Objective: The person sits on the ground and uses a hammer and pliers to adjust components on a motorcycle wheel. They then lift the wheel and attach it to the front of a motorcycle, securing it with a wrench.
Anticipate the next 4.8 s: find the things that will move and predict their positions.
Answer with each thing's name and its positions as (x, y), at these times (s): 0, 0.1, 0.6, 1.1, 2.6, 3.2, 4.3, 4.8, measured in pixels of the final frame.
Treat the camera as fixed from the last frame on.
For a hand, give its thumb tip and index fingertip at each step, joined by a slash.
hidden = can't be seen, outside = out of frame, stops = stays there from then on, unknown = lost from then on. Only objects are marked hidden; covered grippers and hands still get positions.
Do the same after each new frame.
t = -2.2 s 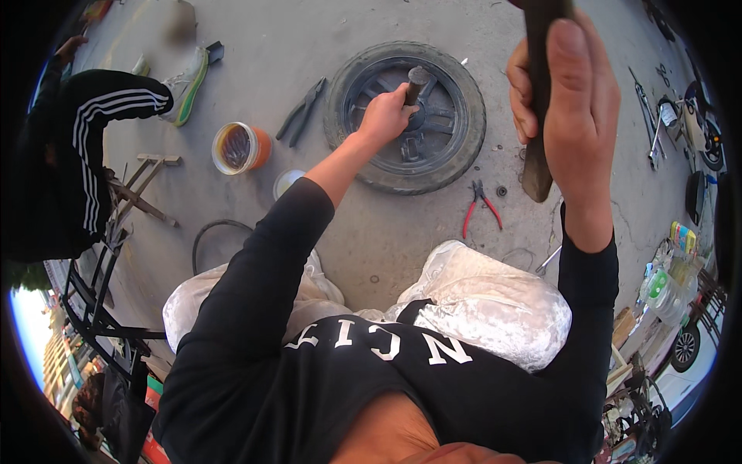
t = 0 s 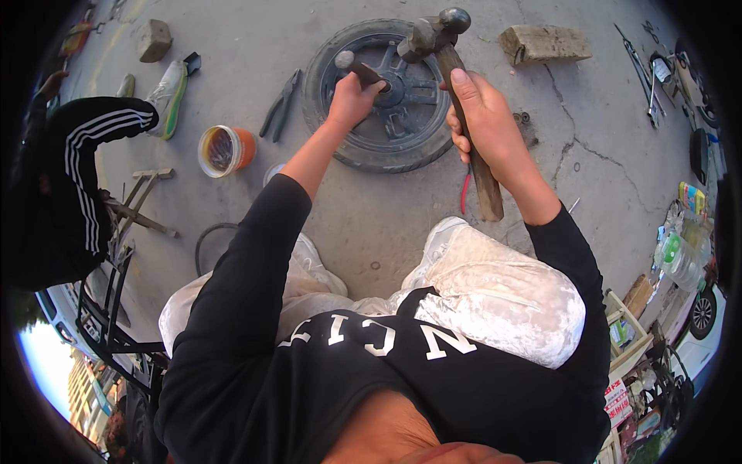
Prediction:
ball-peen hammer with wooden handle: (459, 102) (448, 100) (442, 34) (450, 70) (483, 183) stops
thick metal punch rod: (362, 72) (367, 69) (382, 66) (375, 68) (288, 97) (284, 90) (409, 138) (482, 158)
left hand: (381, 84)/(375, 79) (384, 85)/(376, 78) (393, 85)/(379, 80) (390, 81)/(381, 80) (302, 91)/(296, 88) (296, 84)/(298, 84) (418, 166)/(417, 155) (456, 189)/(448, 183)
right hand: (456, 69)/(441, 93) (440, 72)/(435, 96) outside/(427, 26) (439, 40)/(429, 64) (448, 114)/(472, 109) (452, 99)/(475, 98) (424, 145)/(427, 138) (493, 145)/(492, 144)

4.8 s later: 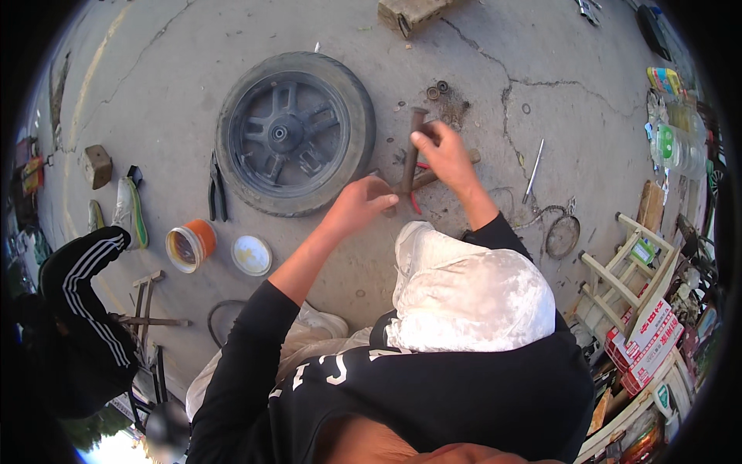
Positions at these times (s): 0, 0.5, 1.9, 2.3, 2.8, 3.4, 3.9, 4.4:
ball-peen hammer with wooden handle: (427, 177) (427, 177) (427, 177) (427, 177) (427, 177) (427, 177) (416, 180) (422, 197)
thick metal punch rod: (412, 153) (474, 116) (447, 91) stops
small round metal hub bushing: hidden hidden (361, 134) (294, 151) (283, 131) (288, 132) stops
left hand: (395, 199)/(389, 193) (381, 194)/(375, 192) (346, 153)/(354, 154) (295, 148)/(296, 145) (284, 126)/(282, 126) (286, 128)/(280, 139) (287, 126)/(285, 133) (293, 127)/(290, 133)
right hand: (415, 136)/(419, 133) (475, 107)/(489, 105) (375, 134)/(373, 127) (347, 169)/(339, 158) (354, 170)/(347, 160) (351, 168)/(346, 161) (417, 179)/(418, 159) (426, 202)/(430, 186)

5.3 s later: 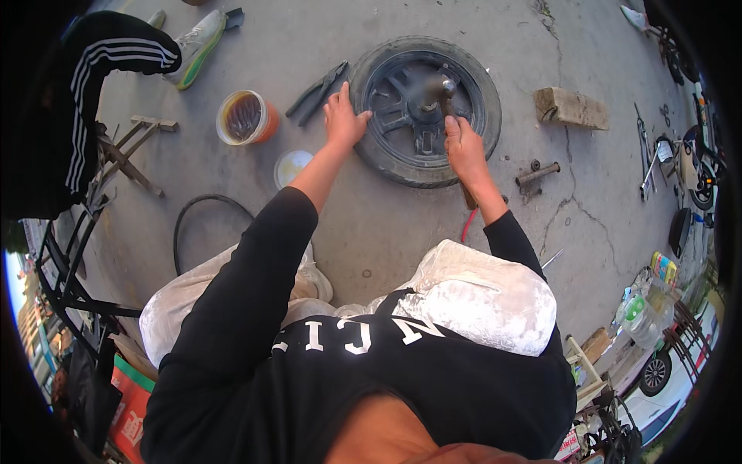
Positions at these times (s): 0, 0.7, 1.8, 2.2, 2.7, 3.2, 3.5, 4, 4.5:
black motorcycle wheel with tire: (424, 113) (424, 113) (424, 113) (424, 113) (424, 113) (419, 109) (449, 109) (412, 83) (468, 78)
ball-peen hammer with wooden handle: (453, 128) (460, 139) (540, 253) stops
thick metal punch rod: (538, 174) (538, 174) (538, 174) (538, 174) (561, 135) (559, 128) stops
left hand: (369, 114)/(341, 82) (356, 112)/(331, 81) (404, 169)/(405, 149) (403, 168)/(402, 147) (409, 171)/(406, 147) (380, 176)/(417, 154) (428, 177)/(461, 130) (400, 20)/(403, 46) outside/(476, 9)
right hand: (445, 115)/(450, 131) (433, 115)/(435, 132) (514, 177)/(518, 186) (522, 168)/(517, 178) (555, 137)/(550, 147) (495, 218)/(490, 218) (493, 204)/(486, 203) (466, 181)/(464, 176) (312, 178)/(310, 172)

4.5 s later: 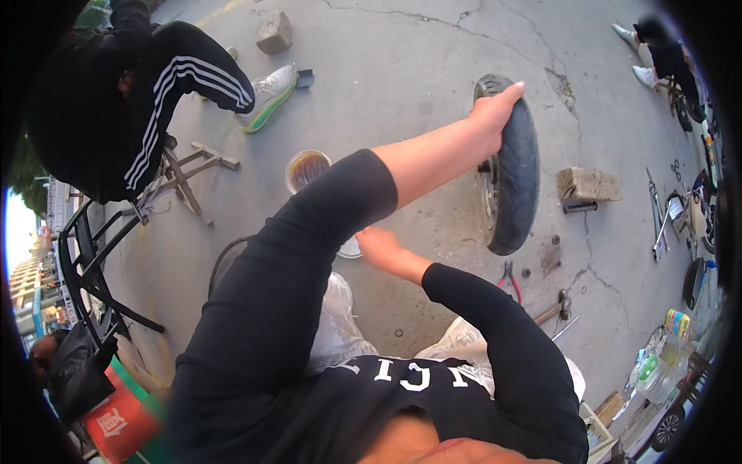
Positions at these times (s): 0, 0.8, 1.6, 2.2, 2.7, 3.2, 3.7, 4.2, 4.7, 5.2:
black motorcycle wheel with tire: (508, 166) (490, 163) (452, 151) (486, 162) (450, 163) (440, 160) (479, 163) (499, 183) (472, 190) (220, 208)
black-handled pliers: (388, 169) (388, 169) (390, 179) (430, 267) (556, 363) (475, 402) (471, 404) (484, 392) hidden hidden
left hand: (520, 85)/(519, 105) (490, 59)/(496, 80) (460, 58)/(475, 83) (492, 78)/(501, 100) (444, 91)/(455, 118) (431, 87)/(445, 117) (476, 121)/(472, 148) (507, 208)/(476, 182) (504, 188)/(459, 178) (242, 232)/(233, 216)
right hand: (364, 240)/(363, 234) (395, 199)/(401, 183) (397, 170)/(407, 161) (425, 266)/(435, 278) (540, 373)/(541, 373) (470, 399)/(465, 401) (459, 410)/(466, 409) (479, 396)/(484, 398) outside (611, 312)/(600, 320)

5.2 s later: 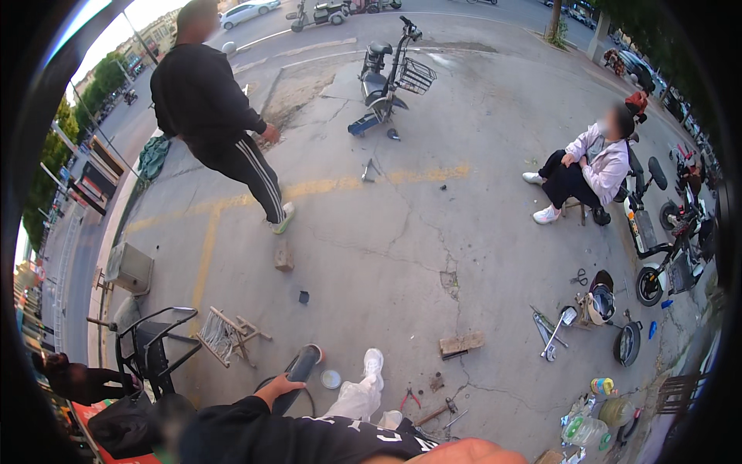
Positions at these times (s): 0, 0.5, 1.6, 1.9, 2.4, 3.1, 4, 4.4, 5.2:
black motorcycle wheel with tire: (296, 378) (294, 329) (348, 155) (368, 135) (384, 142) (386, 136) (387, 130) (388, 131) (384, 137)
black-handled pliers: hidden hidden (455, 161) (446, 157) (419, 158) stops
left hand: (305, 385)/(294, 378) (292, 328)/(290, 336) (351, 153)/(342, 161) (371, 133)/(364, 141) (383, 137)/(383, 147) (387, 128)/(387, 135) (386, 119)/(385, 123) (387, 118)/(386, 122) (378, 129)/(380, 131)
right hand: (432, 407)/(435, 410) (469, 405)/(473, 405) (452, 165)/(458, 170) (445, 161)/(452, 164) (420, 161)/(424, 160) (409, 159)/(411, 156) (402, 150)/(401, 152) (394, 147)/(390, 147) (391, 148)/(389, 149)

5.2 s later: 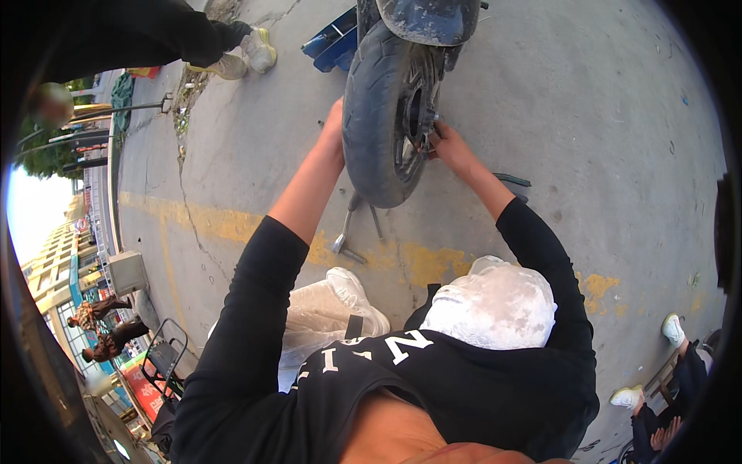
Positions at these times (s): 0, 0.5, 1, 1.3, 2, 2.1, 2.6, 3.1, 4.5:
black motorcycle wheel with tire: (391, 116) (388, 113) (377, 115) (381, 111) (386, 112) (387, 114) (385, 114) (389, 112) (401, 105)
round drum brake plate: (424, 121) (419, 117) (412, 110) (415, 111) (426, 104) (425, 105) (421, 107) (426, 102) hidden
left hand: (362, 85)/(377, 84) (395, 109)/(384, 85) (366, 111)/(362, 90) (395, 132)/(387, 89) (414, 119)/(394, 78) (416, 120)/(397, 80) (417, 118)/(399, 83) (429, 119)/(407, 82) (313, 131)/(309, 116)
right hand: (426, 128)/(420, 127) (423, 126)/(419, 127) (417, 125)/(413, 122) (418, 124)/(415, 121) (436, 108)/(413, 114) (436, 104)/(411, 115) (434, 102)/(411, 113) (438, 101)/(413, 109) (443, 98)/(416, 108)

